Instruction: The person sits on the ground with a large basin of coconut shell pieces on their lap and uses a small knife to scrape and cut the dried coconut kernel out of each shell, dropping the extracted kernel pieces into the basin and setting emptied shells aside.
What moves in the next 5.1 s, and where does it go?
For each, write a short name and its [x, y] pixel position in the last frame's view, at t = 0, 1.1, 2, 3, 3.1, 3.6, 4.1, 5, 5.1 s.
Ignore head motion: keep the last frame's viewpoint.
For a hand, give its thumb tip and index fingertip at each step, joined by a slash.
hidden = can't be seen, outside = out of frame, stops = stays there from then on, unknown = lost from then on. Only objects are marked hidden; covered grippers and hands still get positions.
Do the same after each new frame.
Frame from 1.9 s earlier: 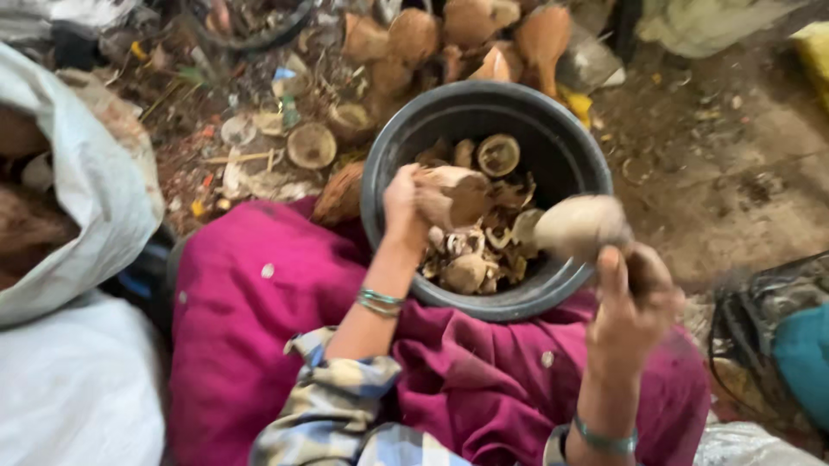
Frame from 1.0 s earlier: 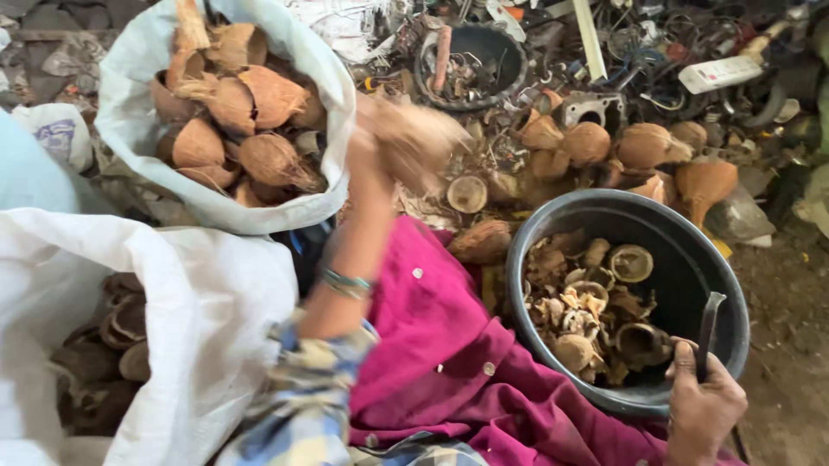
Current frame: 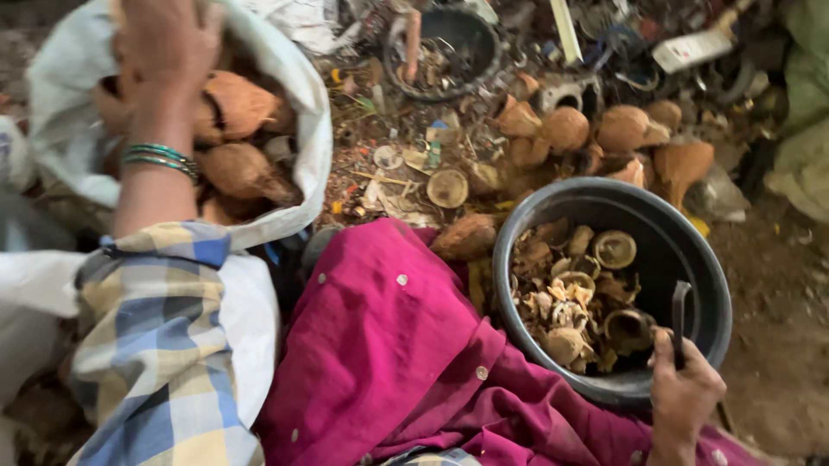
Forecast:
small metal knife: [679, 324] [630, 350] [622, 369] [616, 358] [617, 356] [627, 355] [631, 349] [583, 332] [583, 336]
cup-shaped coconut shell piece: hidden hidden hidden hidden hidden [413, 117] [444, 177] [457, 255] [457, 252]
right hand: [660, 333]/[659, 332] [630, 350]/[639, 349] [629, 382]/[641, 385] [625, 376]/[635, 378] [627, 373]/[637, 376] [631, 365]/[642, 368] [626, 342]/[636, 342] [580, 341]/[589, 332] [581, 344]/[590, 334]

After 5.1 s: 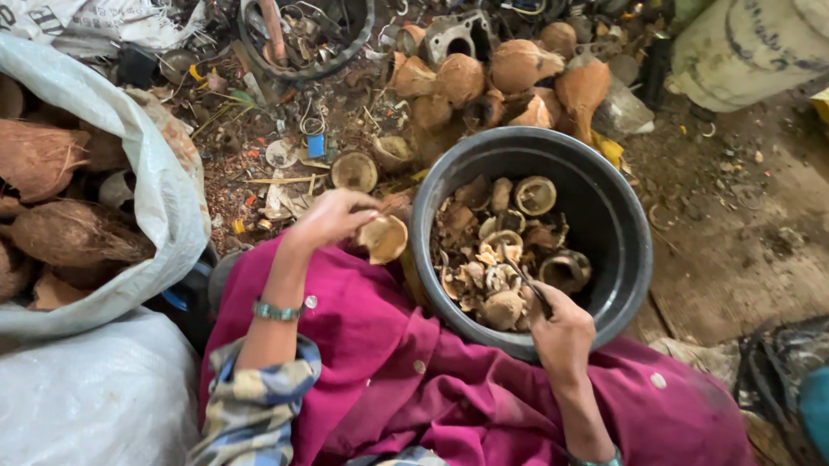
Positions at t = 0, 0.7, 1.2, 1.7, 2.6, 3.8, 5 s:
small metal knife: [528, 282] [547, 312] [553, 327] [558, 340] [551, 325] [535, 263] [524, 287]
cup-shaped coconut shell piece: [383, 238] [396, 280] stops
small coconut fragment with dried kernel: hidden hidden hidden hidden [341, 106] [502, 273] [461, 285]
left hand: [371, 212]/[375, 203] [341, 141]/[347, 131] [375, 117]/[366, 102] [374, 90]/[369, 69] [354, 102]/[350, 98] [494, 266]/[507, 256] [458, 248]/[489, 253]
right hand: [527, 291]/[534, 279] [546, 315]/[554, 305] [553, 328]/[563, 318] [556, 343]/[565, 334] [550, 329]/[557, 314] [523, 300]/[515, 288] [540, 312]/[538, 296]

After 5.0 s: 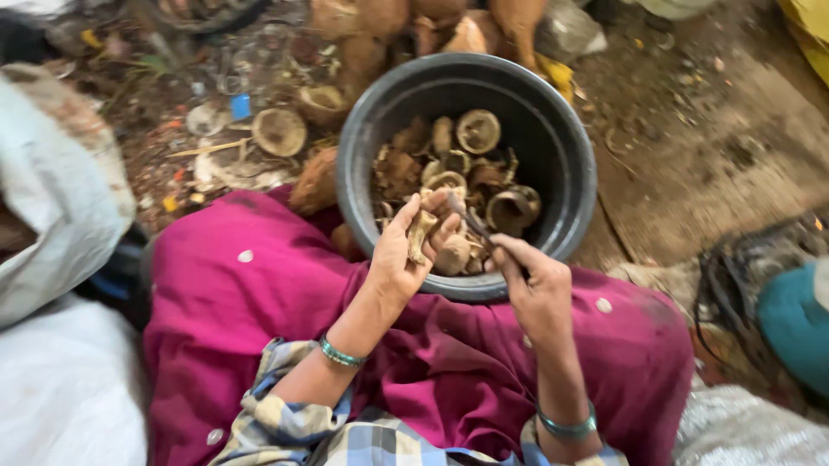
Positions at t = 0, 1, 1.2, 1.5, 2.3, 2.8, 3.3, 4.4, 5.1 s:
small metal knife: [477, 228] [438, 264] [440, 262] [438, 267] [431, 265] [437, 273] [422, 274] stops
small coconut fragment with dried kernel: [420, 236] [406, 225] [405, 226] [406, 234] [401, 227] [399, 239] [394, 237] stops
left hand: [412, 198]/[444, 200] [390, 182]/[412, 201] [395, 182]/[414, 202] [408, 191]/[421, 208] [372, 183]/[411, 204] [379, 179]/[435, 196] [350, 185]/[426, 200] [365, 180]/[420, 205] [357, 180]/[394, 224]
right hand: [495, 252]/[492, 236] [466, 281]/[459, 267] [473, 281]/[464, 265] [481, 287]/[465, 272] [463, 287]/[448, 271] [457, 288]/[458, 276] [449, 290]/[443, 289] [445, 294]/[440, 288] [431, 281]/[439, 283]

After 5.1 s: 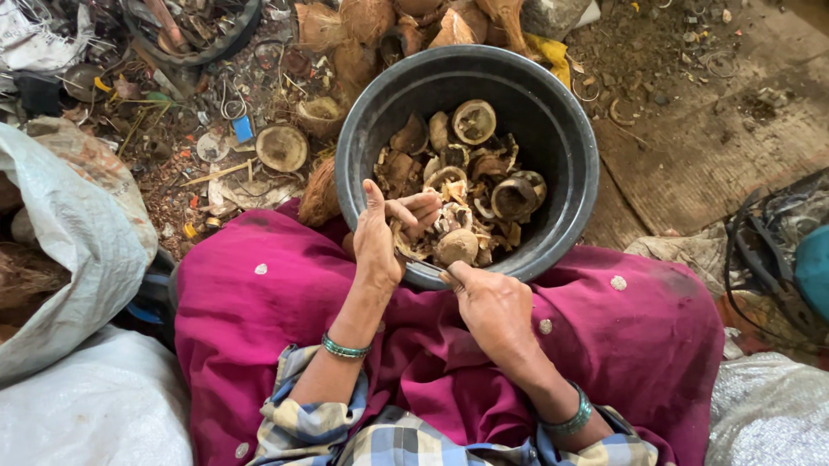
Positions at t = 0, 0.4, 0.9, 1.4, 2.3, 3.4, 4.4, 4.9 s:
small metal knife: [431, 268] [438, 269] [426, 274] [421, 262] [425, 268] [415, 261] [414, 262] [422, 261]
left hand: [362, 185]/[404, 223] [377, 181]/[427, 206] [370, 183]/[434, 200] [402, 193]/[425, 216] [397, 196]/[434, 216] [355, 194]/[412, 216] [342, 207]/[400, 230] [348, 200]/[401, 218]
right hand: [446, 276]/[455, 277] [460, 284]/[460, 280] [444, 289]/[445, 279] [440, 272]/[451, 275] [450, 293]/[451, 273] [441, 275]/[436, 273] [435, 273]/[443, 281] [448, 277]/[450, 278]

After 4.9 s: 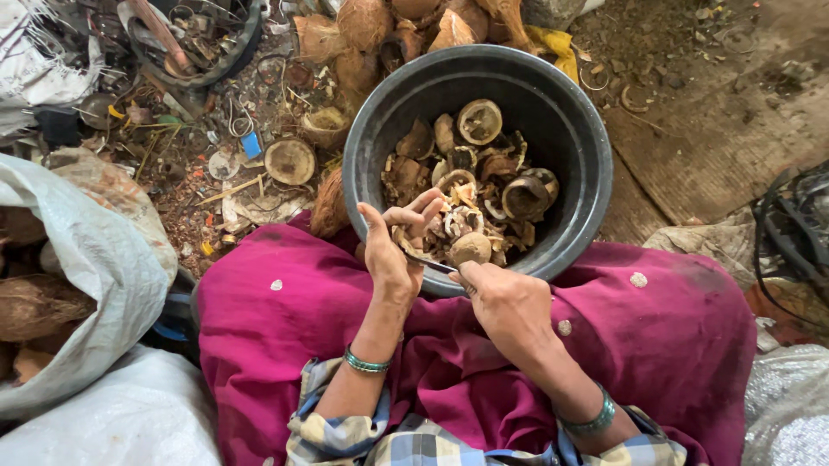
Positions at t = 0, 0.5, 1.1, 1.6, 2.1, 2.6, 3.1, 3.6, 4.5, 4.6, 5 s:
small metal knife: [435, 265] [451, 264] [445, 268] [445, 266] [433, 264] [428, 254] [442, 271] [417, 255] [470, 229] [470, 229] [458, 238]
small coconut fragment with dried kernel: [408, 242] [409, 242] [413, 246] [417, 247] [410, 242] [406, 234] [414, 246] [405, 239] [440, 217] stops
left hand: [358, 208]/[412, 224] [357, 201]/[414, 210] [365, 204]/[431, 212] [371, 202]/[436, 210] [362, 207]/[428, 208] [366, 203]/[423, 206] [395, 197]/[430, 189] [375, 200]/[401, 182] [428, 220]/[421, 195] stops
right hand: [462, 280]/[464, 281] [484, 283]/[478, 274] [476, 284]/[467, 278] [475, 283]/[468, 276] [464, 281]/[456, 277] [445, 267]/[452, 270] [459, 288]/[457, 276] [447, 272]/[439, 270] [490, 263]/[474, 237] [486, 262]/[471, 237] [481, 255]/[472, 236]

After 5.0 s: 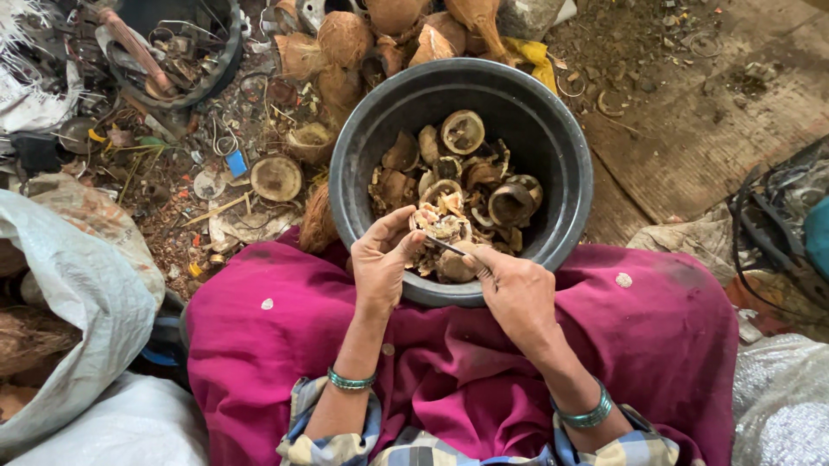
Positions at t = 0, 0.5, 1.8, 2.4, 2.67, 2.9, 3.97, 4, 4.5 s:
small metal knife: [448, 246] [451, 255] [451, 249] [455, 255] [458, 258] [453, 254] [467, 237] [464, 237] [463, 281]
small coconut fragment with dried kernel: [429, 227] [429, 231] [416, 231] [423, 233] [428, 226] [426, 226] [432, 246] [428, 246] [383, 253]
left hand: [421, 235]/[411, 209] [425, 244]/[415, 215] [415, 229]/[403, 204] [420, 230]/[409, 202] [435, 236]/[428, 208] [424, 230]/[416, 205] [405, 225]/[424, 211] [399, 225]/[423, 213] [375, 216]/[396, 196]
right hand: [472, 262]/[462, 243] [475, 272]/[461, 256] [480, 272]/[477, 262] [485, 273]/[480, 267] [490, 275]/[481, 272] [484, 269]/[475, 265] [456, 269]/[451, 255] [452, 271]/[448, 255] [471, 292]/[458, 272]

